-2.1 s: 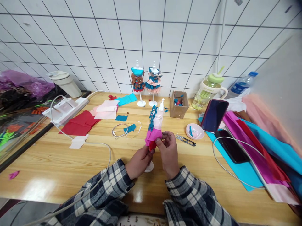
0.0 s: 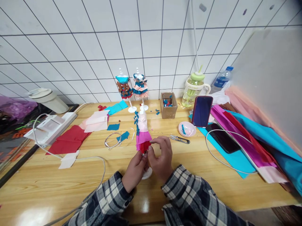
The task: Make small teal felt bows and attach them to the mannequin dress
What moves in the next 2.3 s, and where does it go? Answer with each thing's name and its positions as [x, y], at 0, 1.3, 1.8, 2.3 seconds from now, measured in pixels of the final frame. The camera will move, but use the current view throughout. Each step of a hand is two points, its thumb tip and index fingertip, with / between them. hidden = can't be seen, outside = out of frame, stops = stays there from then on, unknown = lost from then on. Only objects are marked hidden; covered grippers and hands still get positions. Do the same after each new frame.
mini mannequin with pink dress: [143, 138] [141, 138] [146, 139] [140, 133]
small red fabric piece: [144, 147] [141, 143] [145, 148] [139, 141]
left hand: [150, 153]/[149, 156] [148, 154]/[146, 158] [151, 156]/[150, 159] [142, 148]/[143, 154]
right hand: [152, 147]/[150, 144] [150, 148]/[146, 136] [150, 143]/[147, 139] [163, 140]/[159, 134]

